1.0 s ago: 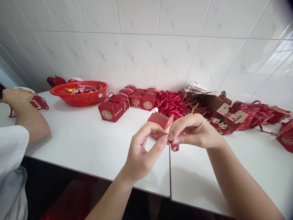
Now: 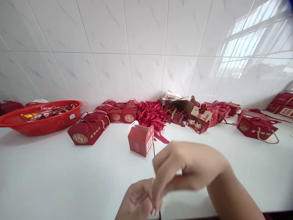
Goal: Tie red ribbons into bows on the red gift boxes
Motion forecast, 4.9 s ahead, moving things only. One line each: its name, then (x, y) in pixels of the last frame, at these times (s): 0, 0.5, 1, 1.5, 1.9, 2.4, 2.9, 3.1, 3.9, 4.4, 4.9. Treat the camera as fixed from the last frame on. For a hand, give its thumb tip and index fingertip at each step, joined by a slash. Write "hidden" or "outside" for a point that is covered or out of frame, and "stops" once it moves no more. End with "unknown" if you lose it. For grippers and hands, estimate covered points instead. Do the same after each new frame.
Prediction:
red gift box with rounded flaps: (141, 140) (141, 140) (144, 139) (136, 149) (136, 150) (136, 151) (136, 151) (137, 152) (138, 152) (138, 153) (143, 155)
long red satin ribbon: hidden hidden (168, 124) (174, 144) (185, 176) (182, 175) (183, 175) (183, 176) (183, 175) (180, 175) (178, 170)
short dark red ribbon strip: (168, 163) (178, 144) (185, 132) stops
left hand: (148, 196)/(153, 214) (149, 155)/(143, 149) (150, 138)/(139, 124) (140, 151)/(130, 135) (140, 151)/(132, 139) (140, 151)/(133, 140) (140, 152)/(133, 140) (141, 154)/(134, 141) (142, 154)/(135, 141) (142, 154)/(136, 142) (145, 161)/(141, 144)
right hand: (160, 195)/(158, 211) (166, 136)/(167, 136) (168, 125)/(174, 127) unknown

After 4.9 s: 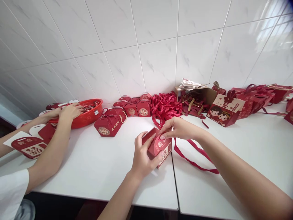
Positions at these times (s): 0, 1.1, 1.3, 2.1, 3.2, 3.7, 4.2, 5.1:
red gift box with rounded flaps: (158, 147) (159, 146) (159, 146) (156, 150) (157, 152) (162, 152) (163, 154) (162, 157)
long red satin ribbon: (198, 165) (213, 150) (218, 145) (178, 159) (179, 159) (177, 155) (184, 131) (168, 170)
left hand: (161, 152)/(156, 136) (160, 152)/(156, 136) (161, 152)/(156, 137) (163, 153)/(153, 134) (164, 156)/(155, 141) (166, 156)/(157, 138) (174, 173)/(157, 146) (147, 161)/(153, 154)

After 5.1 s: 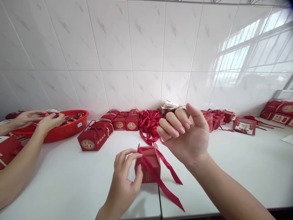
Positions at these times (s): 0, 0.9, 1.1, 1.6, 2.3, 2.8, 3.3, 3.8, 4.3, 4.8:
long red satin ribbon: (153, 172) (147, 171) (144, 164) (131, 151) (145, 149) stops
left hand: (136, 167)/(142, 159) (151, 211)/(166, 208) (138, 209)/(160, 209) (96, 155)/(97, 157) (116, 168)/(115, 166) (128, 169)/(126, 189) (128, 160)/(126, 152) (117, 152)/(119, 147) (112, 156)/(112, 151) (113, 132)/(118, 128)
right hand: (186, 103)/(189, 129) (167, 163)/(164, 154) (166, 175)/(167, 175) (164, 159)/(167, 169) (177, 149)/(179, 148) (164, 167)/(165, 173) (167, 147)/(166, 141) (175, 140)/(172, 139) (177, 140)/(173, 140) (177, 127)/(173, 128)

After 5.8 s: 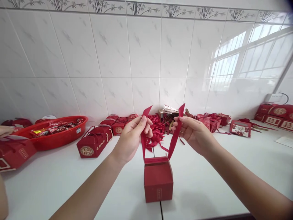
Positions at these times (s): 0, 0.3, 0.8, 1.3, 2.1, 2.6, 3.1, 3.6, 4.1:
long red satin ribbon: (144, 145) (159, 123) (155, 134) (153, 141) (156, 166) (157, 165) (156, 165) (157, 164) (159, 161)
left hand: (147, 116)/(151, 125) (155, 123)/(158, 132) (154, 137)/(152, 133) (148, 134)/(152, 132) (121, 164)/(120, 159) (150, 162)/(144, 160) (142, 176)/(137, 182) (151, 165)/(158, 166) (152, 166)/(158, 162)
right hand: (180, 117)/(175, 119) (165, 125)/(162, 129) (158, 129)/(157, 139) (168, 144)/(156, 142) (198, 159)/(192, 151) (163, 164)/(160, 165) (178, 162)/(180, 172) (155, 164)/(157, 171) (162, 167)/(165, 167)

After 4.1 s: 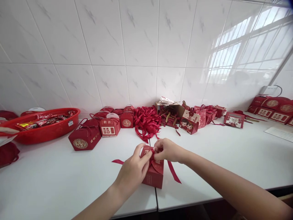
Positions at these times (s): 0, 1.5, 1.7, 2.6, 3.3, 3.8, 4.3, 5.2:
red gift box with rounded flaps: (153, 168) (156, 168) (156, 168) (156, 168) (206, 152) (223, 134) stops
long red satin ribbon: (154, 153) (157, 155) (157, 156) (159, 165) (202, 138) (224, 127) stops
red gift box with cord handle: (110, 126) (110, 126) (110, 126) (110, 126) (112, 124) (121, 135) (137, 160) (135, 166)
long red satin ribbon: hidden hidden hidden hidden (161, 140) (159, 139) (164, 144) (185, 159)
left hand: (146, 158)/(153, 154) (151, 149)/(149, 158) (146, 151)/(142, 161) (144, 163)/(142, 174) (118, 129)/(106, 119) (122, 138)/(121, 126) (138, 152)/(142, 143) (131, 159)/(127, 139)
right hand: (157, 158)/(160, 158) (165, 152)/(166, 156) (169, 156)/(169, 159) (178, 159)/(177, 163) (206, 156)/(199, 139) (161, 141)/(162, 141) unknown

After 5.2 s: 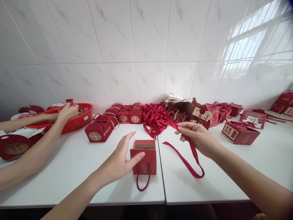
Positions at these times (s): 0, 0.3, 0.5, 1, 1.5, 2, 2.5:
red gift box with cord handle: (144, 158) (145, 156) (145, 157) (148, 162) stops
long red satin ribbon: (195, 156) (187, 171) (185, 173) (187, 171) (200, 184) (195, 180) (189, 180)
left hand: (141, 152)/(136, 133) (143, 144)/(142, 143) (143, 146)/(143, 148) (144, 150)/(145, 149) (152, 157)/(157, 154) (153, 151)/(160, 149) (155, 146)/(160, 145)
right hand: (178, 127)/(176, 126) (169, 144)/(173, 143) (163, 143)/(166, 142) (163, 143)/(169, 144) (170, 156)/(176, 162) (164, 144)/(167, 155) (161, 145)/(164, 155)

